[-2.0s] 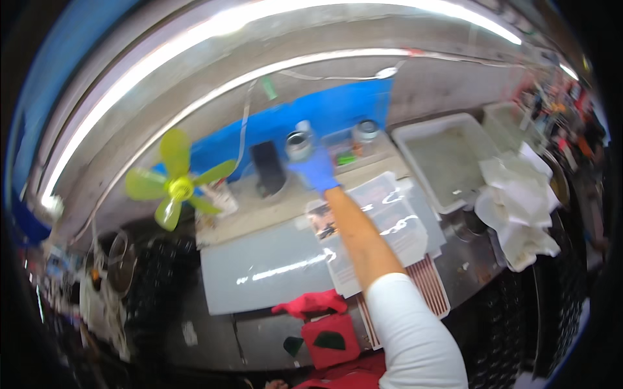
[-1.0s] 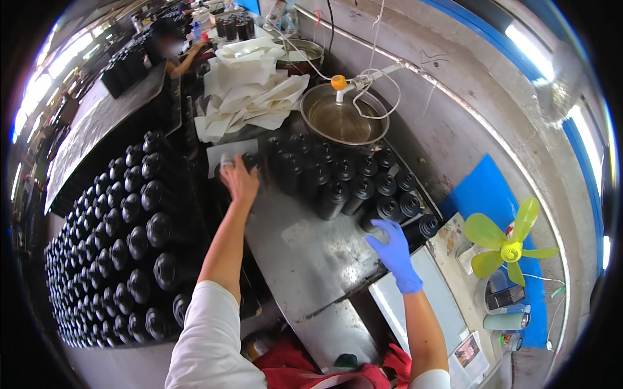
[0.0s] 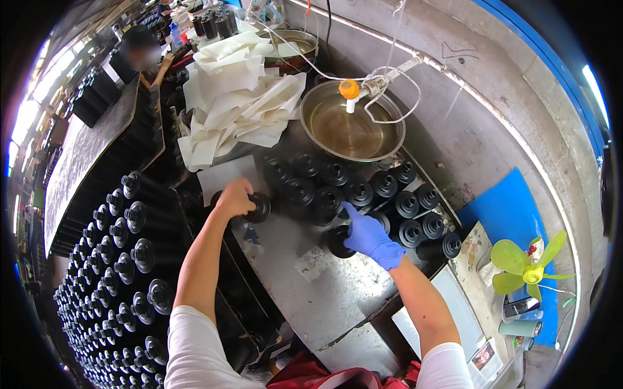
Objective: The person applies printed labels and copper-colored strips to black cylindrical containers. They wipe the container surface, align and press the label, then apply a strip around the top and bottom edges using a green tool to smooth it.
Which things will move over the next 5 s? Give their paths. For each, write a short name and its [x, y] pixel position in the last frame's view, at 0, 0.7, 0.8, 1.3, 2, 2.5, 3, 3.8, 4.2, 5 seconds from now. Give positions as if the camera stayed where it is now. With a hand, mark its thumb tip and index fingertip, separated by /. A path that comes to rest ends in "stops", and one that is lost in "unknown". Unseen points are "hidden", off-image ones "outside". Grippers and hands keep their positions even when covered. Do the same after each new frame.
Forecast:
three black bottles: [345, 228] [329, 232] [334, 236] [333, 304] [476, 368] [490, 354] [486, 352] [494, 351] stops
three black bottles: [242, 206] [288, 208] [287, 206] [285, 206] [452, 326] [475, 325] [474, 327] [481, 322] stops
three black bottles: [428, 237] [428, 237] [428, 237] [428, 237] [428, 237] [428, 237] [428, 237] [424, 235] [421, 237] [372, 286]
three black bottles: hidden hidden hidden hidden hidden hidden [410, 232] [387, 199] [387, 201] [330, 254]
left hand: [252, 208]/[249, 194] [276, 217]/[301, 180] [273, 218]/[298, 185] [284, 217]/[287, 188] [449, 343]/[467, 307] [473, 342]/[495, 317] [478, 345]/[504, 322] [403, 200]/[382, 176] [392, 206]/[377, 184] [317, 267]/[327, 233]
right hand: [349, 239]/[347, 205] [324, 239]/[329, 226] [323, 243]/[332, 225] [322, 311]/[329, 298] [468, 372]/[483, 357] [486, 357]/[498, 341] [491, 352]/[506, 337] [413, 232]/[440, 221] [417, 242]/[433, 228] [367, 292]/[378, 277]

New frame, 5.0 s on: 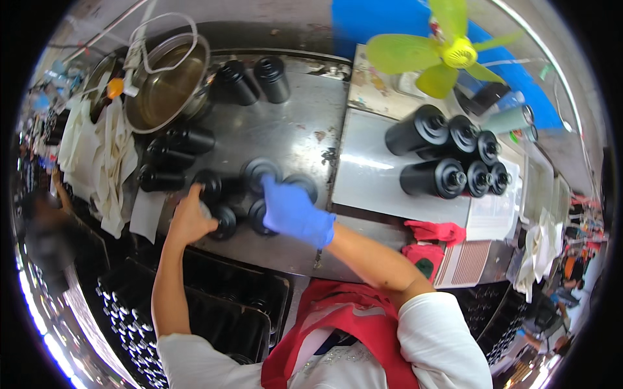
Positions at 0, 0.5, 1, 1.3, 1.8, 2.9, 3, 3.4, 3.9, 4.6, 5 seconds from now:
three black bottles: [274, 194] [356, 252] [376, 244] stops
three black bottles: [213, 203] [289, 254] [321, 256] stops
two black bottles: [255, 82] [255, 82] [255, 82] [255, 82] [255, 82] [250, 87] [251, 86] [256, 88] [288, 177] [303, 187] [304, 205]
two black bottles: [179, 148] [179, 148] [179, 148] [179, 148] [179, 148] [182, 145] [181, 146] [201, 167] [261, 237] [255, 247] [264, 260]
left hand: [213, 222]/[201, 188] [294, 279]/[288, 243] [329, 279]/[333, 244] [330, 278]/[331, 260] [264, 190]/[258, 173] [189, 149]/[179, 138] [189, 151]/[180, 139] [204, 173]/[198, 164] [274, 253]/[268, 237] [261, 258]/[260, 252] [263, 286]/[272, 283]
right hand: [273, 205]/[270, 183] [349, 271]/[356, 239] [370, 268]/[378, 234] [372, 267]/[380, 237] [295, 137]/[274, 109] [240, 87]/[238, 71] [241, 92]/[243, 75] [246, 102]/[251, 86] [277, 198]/[285, 188] [305, 206]/[313, 200] [316, 235]/[321, 226]

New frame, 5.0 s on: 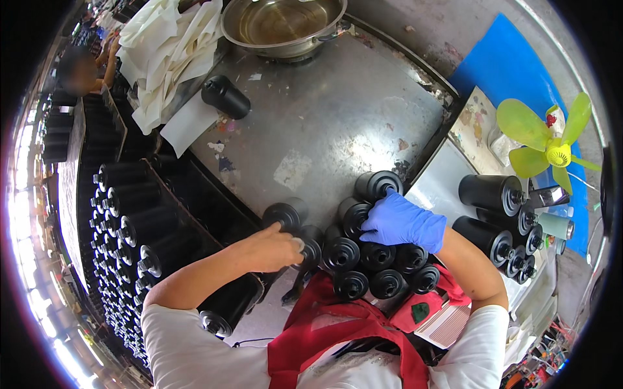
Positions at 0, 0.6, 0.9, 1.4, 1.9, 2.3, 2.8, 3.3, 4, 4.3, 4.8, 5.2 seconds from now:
two black bottles: [295, 232] [305, 237] [302, 238] [308, 242] stops
black bottle: [226, 97] [226, 97] [226, 97] [219, 104] [320, 228] [438, 359] [432, 319] [441, 329] [436, 313] stops
green scraper: [421, 311] [421, 311] [421, 311] [421, 311] [421, 311] [421, 311] [420, 310] [419, 309] [430, 335] [399, 347] hidden hidden
left hand: [284, 260]/[294, 260] [290, 276]/[290, 270] [285, 262]/[287, 254] [214, 89]/[205, 84] unknown
right hand: [368, 238]/[374, 230] [378, 245]/[372, 230] [387, 256]/[381, 232] [415, 302]/[416, 287] [418, 331]/[427, 314] [417, 364]/[455, 338] [425, 333]/[433, 313] [415, 316]/[426, 307] [431, 338]/[439, 329] [414, 342]/[408, 343] [364, 314]/[359, 311] [370, 317]/[371, 314]

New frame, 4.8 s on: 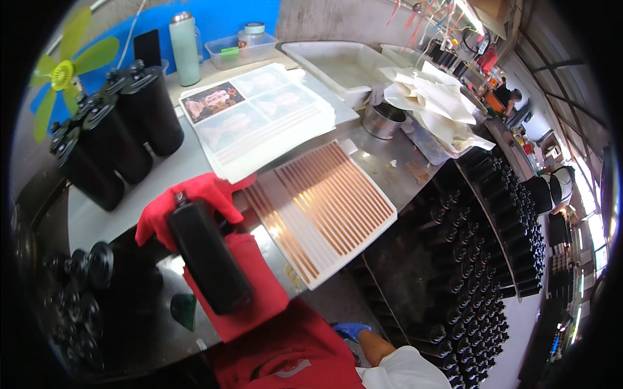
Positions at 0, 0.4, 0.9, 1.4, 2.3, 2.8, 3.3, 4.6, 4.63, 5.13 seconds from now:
green scraper: hidden hidden hidden [396, 235] [402, 240] [399, 246] [409, 242] [267, 179] [269, 179] [327, 129]
left hand: [212, 358]/[213, 356] [199, 344]/[199, 344] [204, 351]/[201, 350] [304, 362]/[303, 347] [321, 167]/[302, 155] [328, 163]/[308, 158] [329, 172]/[312, 166] [223, 148]/[210, 145] stops
right hand: [333, 332]/[330, 335] [333, 327]/[336, 322] [339, 291]/[334, 291] [398, 212]/[396, 210] [395, 219]/[392, 219] [399, 221]/[397, 214] [406, 214]/[405, 206] [233, 173]/[243, 154] [234, 174]/[243, 154] [324, 107]/[327, 109]

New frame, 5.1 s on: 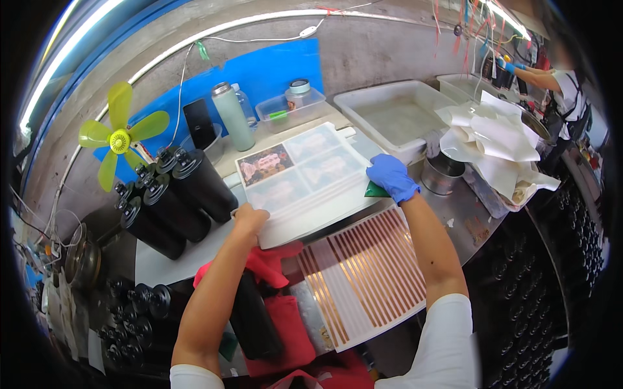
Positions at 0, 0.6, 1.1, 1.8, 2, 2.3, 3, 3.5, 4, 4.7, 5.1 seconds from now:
black bottle: [254, 319] [254, 319] [240, 314] [259, 307] [255, 306] [261, 308] [252, 311] stops
green scraper: [376, 190] [364, 176] [300, 149] [317, 240] [330, 295] [340, 324] [288, 369] [291, 312] [280, 307] [301, 352] [304, 354]
stack of label sheets: [304, 183] [299, 186] [286, 192] stops
printed label: [265, 164] [261, 166] [270, 158] [300, 231] [309, 293] [316, 313] [254, 362] [248, 328] [242, 316] [248, 316] [248, 315]
left hand: [268, 215]/[258, 210] [261, 219]/[250, 212] [233, 327]/[211, 307] [261, 323]/[238, 293] [253, 323]/[242, 291] [257, 324]/[229, 295] [238, 318]/[221, 294] [227, 306]/[227, 306] [219, 293]/[222, 299] [235, 319]/[222, 292] [244, 323]/[226, 294]
right hand: [371, 168]/[376, 168] [339, 162]/[345, 143] [281, 145]/[287, 140] [273, 217]/[282, 207] [278, 268]/[293, 255] [304, 291]/[310, 282] [253, 347]/[259, 336] [253, 296]/[258, 291] [254, 284]/[259, 286] [275, 329]/[278, 306] [269, 337]/[275, 308]

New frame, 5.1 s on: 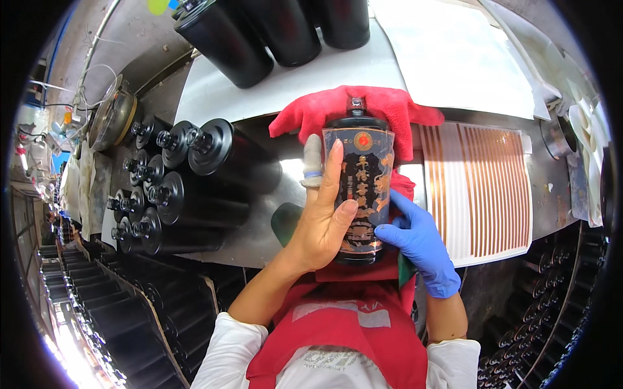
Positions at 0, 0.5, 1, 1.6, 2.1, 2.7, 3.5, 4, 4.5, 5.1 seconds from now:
green scraper: [406, 269] [405, 270] [409, 267] [398, 249] [399, 256] [380, 229] [346, 187] [369, 260] [416, 182] [418, 207]
green scraper: [285, 223] [285, 223] [285, 223] [285, 223] [285, 223] [285, 223] [284, 225] [279, 219] [317, 176] [307, 210]
left hand: [353, 203]/[335, 149] [348, 195]/[340, 143] [346, 188]/[331, 133] [352, 196]/[322, 140] [352, 195]/[320, 139] [324, 210]/[304, 156] [295, 230]/[283, 208] [296, 197]/[286, 185] [321, 158]/[316, 150] [310, 192]/[301, 182]
right hand: [372, 232]/[382, 189] [375, 236]/[382, 192] [377, 229]/[384, 190] [365, 213]/[401, 143] [367, 221]/[398, 144] [381, 230]/[404, 171] [365, 188]/[357, 164] [375, 261]/[380, 245] [413, 167]/[419, 152] [423, 197]/[434, 179]

